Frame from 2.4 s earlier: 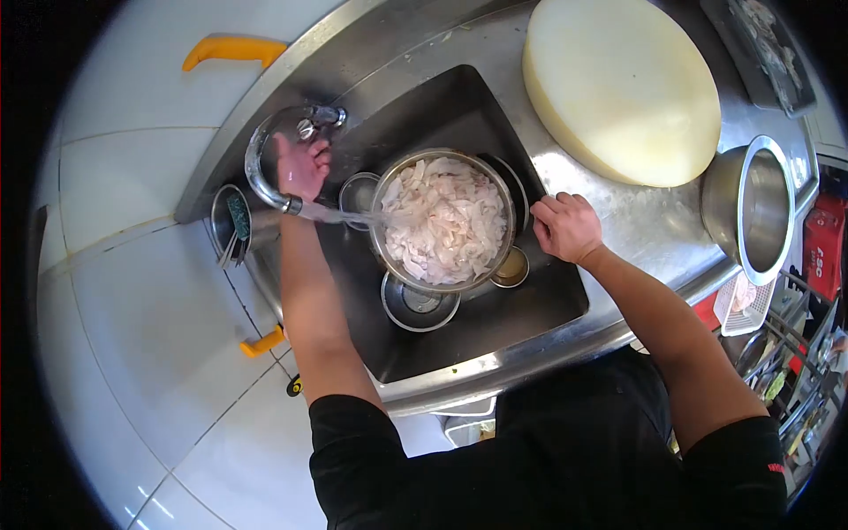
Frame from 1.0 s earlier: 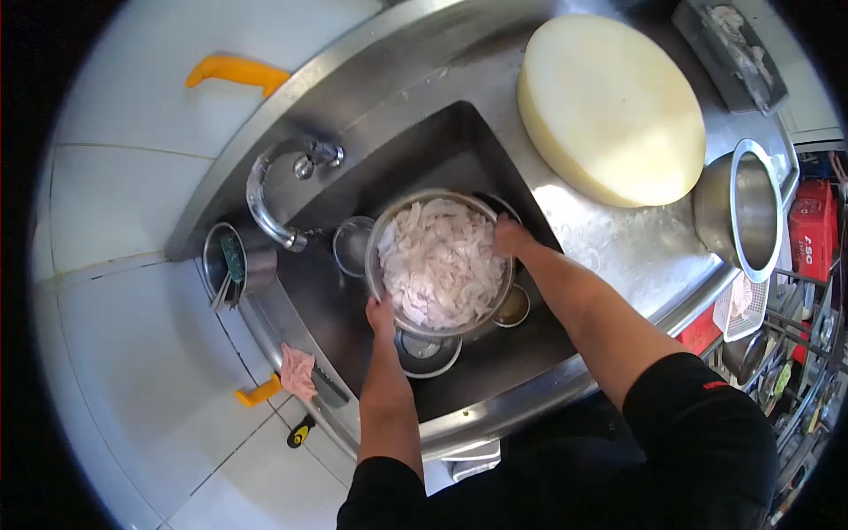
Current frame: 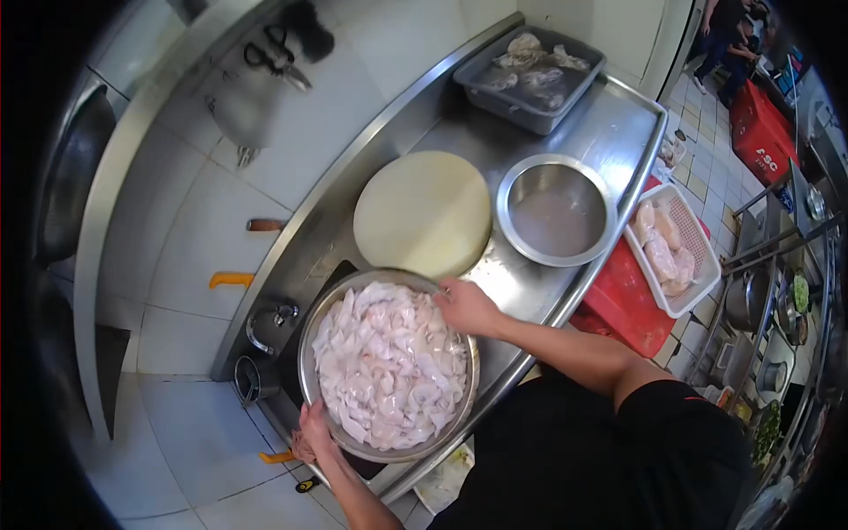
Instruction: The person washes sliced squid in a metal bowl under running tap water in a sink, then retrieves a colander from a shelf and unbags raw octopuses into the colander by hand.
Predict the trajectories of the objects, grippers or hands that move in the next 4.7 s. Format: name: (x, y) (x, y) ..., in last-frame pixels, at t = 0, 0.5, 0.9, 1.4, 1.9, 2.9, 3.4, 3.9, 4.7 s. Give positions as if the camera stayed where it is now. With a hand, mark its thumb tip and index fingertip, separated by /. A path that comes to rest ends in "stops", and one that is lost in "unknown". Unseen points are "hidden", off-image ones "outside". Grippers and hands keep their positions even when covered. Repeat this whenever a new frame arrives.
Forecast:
wide metal bowl of sliced squid: (388, 364) (461, 257) (504, 229) (499, 233) (506, 233) (505, 228) (508, 229) (538, 200) (599, 99)
left hand: (316, 401)/(314, 394) (370, 270)/(375, 265) (418, 236)/(421, 236) (401, 247)/(413, 248) (411, 252)/(417, 257) (525, 216)/(494, 214) (417, 243)/(408, 245) (480, 243)/(499, 227) (581, 119)/(586, 111)
right hand: (437, 297)/(442, 294) (532, 190)/(531, 190) (577, 179)/(575, 179) (564, 171)/(560, 169) (577, 189)/(569, 175) (589, 222)/(587, 196) (580, 261)/(575, 230) (613, 218)/(605, 207) (594, 199)/(618, 204)

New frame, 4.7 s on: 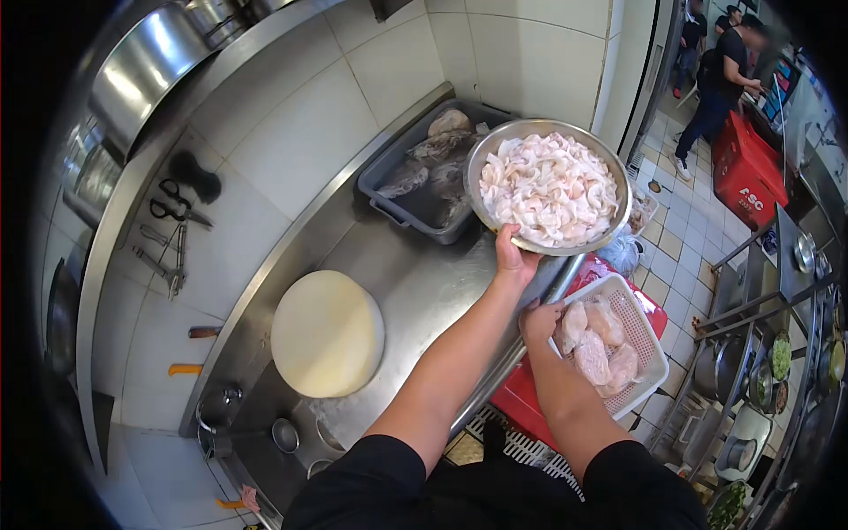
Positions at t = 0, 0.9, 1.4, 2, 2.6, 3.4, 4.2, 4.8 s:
wide metal bowl of sliced squid: (549, 187) (555, 167) stops
clear plastic bag of octopus: (403, 180) (403, 180) (403, 180) (403, 180) (412, 177) (404, 174) (409, 170) (377, 197)
left hand: (517, 224)/(528, 208) (458, 204)/(446, 197) (461, 177)/(451, 160) (457, 172)/(456, 174) (418, 196)/(399, 183) (412, 172)/(383, 171) (416, 180)/(386, 178) (382, 396)/(367, 380)

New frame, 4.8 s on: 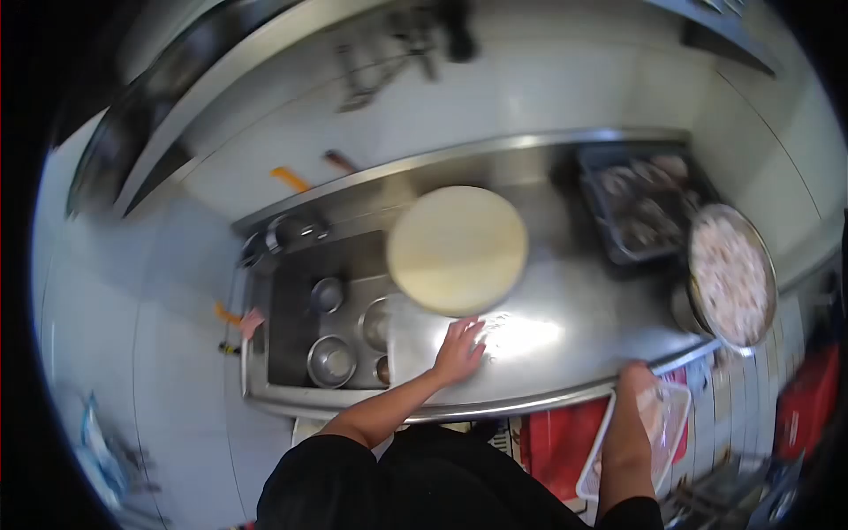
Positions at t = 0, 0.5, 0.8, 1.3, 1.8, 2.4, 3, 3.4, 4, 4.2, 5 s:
perforated steel colander: hidden hidden hidden (70, 200) (66, 195) hidden (209, 14) (464, 314) (496, 377) (495, 387) (609, 320)
small steel bowl: (378, 325) (378, 325) (378, 325) (378, 325) (378, 325) (378, 325) (378, 325) (378, 325) (390, 326) (385, 320) (480, 314)
left hand: (481, 343)/(480, 320) (275, 343)/(277, 346) (237, 346)/(239, 346) (106, 269)/(97, 263) (88, 224)/(64, 222) (83, 216)/(55, 220) (82, 236)/(72, 241) (176, 242)/(175, 241) (381, 335)/(388, 340) (372, 321)/(374, 318) (429, 313)/(431, 306)
right hand: (646, 358)/(645, 371) (558, 318)/(567, 318) (312, 220)/(322, 204) (66, 195)/(69, 170) (76, 202)/(82, 189) unknown

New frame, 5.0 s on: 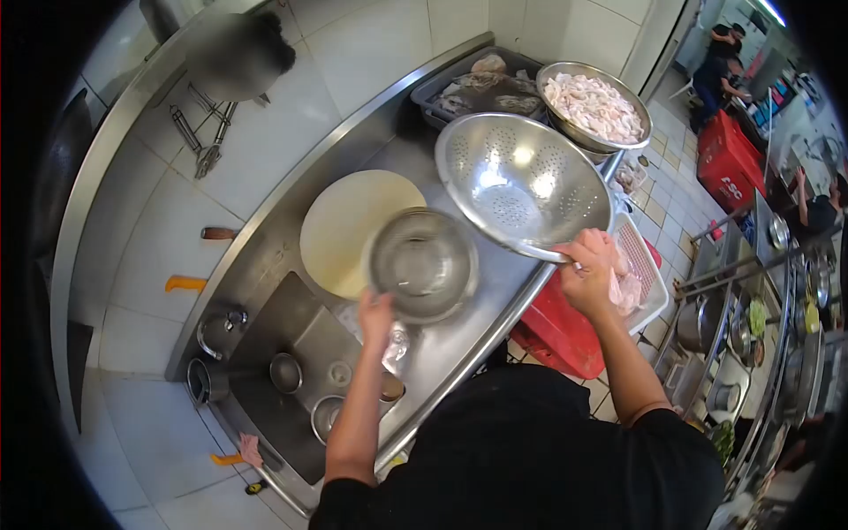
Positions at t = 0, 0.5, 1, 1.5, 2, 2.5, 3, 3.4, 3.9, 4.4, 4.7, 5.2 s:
perforated steel colander: (523, 185) (518, 200) (537, 208) stops
clear plastic bag of octopus: (514, 102) (514, 102) (514, 102) (491, 125) (504, 109) (554, 206) (548, 218) (545, 207) (543, 211) (539, 207) (541, 197) (531, 204)
left hand: (383, 296)/(380, 291) (475, 239)/(484, 236) (429, 250)/(413, 228) (422, 266)/(408, 235) (428, 190)/(411, 182) (544, 215)/(531, 189) (530, 213)/(526, 204) (532, 190)/(533, 194) (538, 202)/(536, 214) (539, 183)/(529, 194) (528, 181)/(517, 195) (534, 241)/(509, 193)
right hand: (565, 259)/(556, 253) (551, 257)/(542, 252) (525, 150)/(519, 129) (486, 122)/(481, 115) (522, 108)/(517, 98) (551, 209)/(544, 192) (540, 204)/(535, 200) (548, 184)/(546, 174) (545, 184)/(543, 177) (535, 193)/(524, 175) (547, 215)/(539, 178) (539, 221)/(532, 186)

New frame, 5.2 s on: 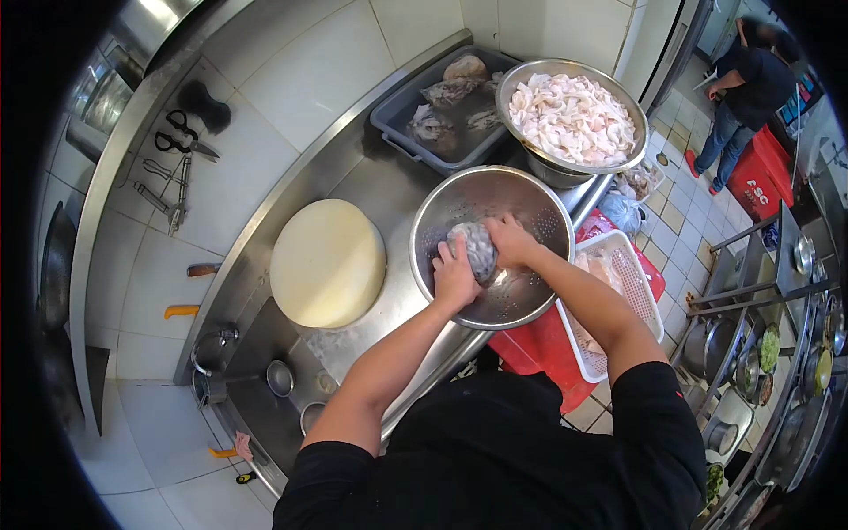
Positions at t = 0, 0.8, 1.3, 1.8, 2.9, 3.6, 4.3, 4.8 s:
clear plastic bag of octopus: (473, 249) (492, 232) (496, 215) (359, 288) hidden hidden hidden hidden
clear plastic bag of octopus: (432, 127) (432, 127) (432, 127) (432, 127) (432, 127) (425, 123) (382, 121) (341, 332)
left hand: (480, 288)/(453, 234) (481, 212)/(475, 199) (471, 206)/(476, 200) (349, 299)/(361, 287) (323, 454)/(319, 449) (356, 485)/(356, 487) (330, 422)/(329, 419) (346, 362)/(313, 336)
right hand: (493, 261)/(487, 219) (527, 213)/(518, 193) (530, 179)/(524, 175) (369, 351)/(352, 334) (421, 196)/(420, 179) (432, 137)/(433, 116) (392, 125)/(392, 109) (342, 333)/(342, 320)

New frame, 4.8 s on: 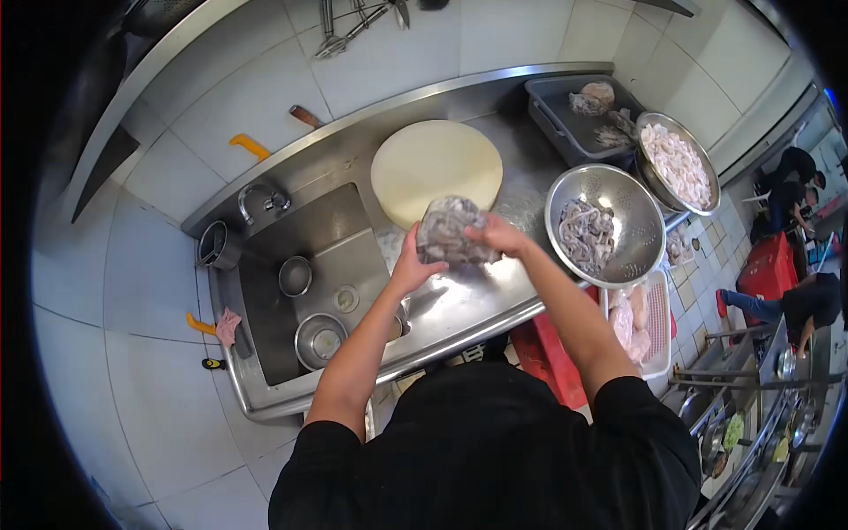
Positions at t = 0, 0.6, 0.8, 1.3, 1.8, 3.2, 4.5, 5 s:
clear plastic bag of octopus: (454, 232) (563, 218) (597, 232) (604, 230) (591, 239) (582, 246) (565, 233) (566, 221)
left hand: (443, 264)/(415, 226) (548, 206)/(541, 215) (585, 212)/(575, 219) (597, 216)/(596, 209) (589, 214)/(578, 219) (585, 212)/(576, 220) (551, 272)/(550, 212) (554, 219)/(541, 206)
right hand: (463, 231)/(459, 222) (580, 220)/(581, 199) (620, 223)/(618, 219) (610, 215)/(608, 210) (598, 212)/(597, 210) (582, 224)/(584, 204) (581, 253)/(576, 222) (577, 237)/(578, 218)

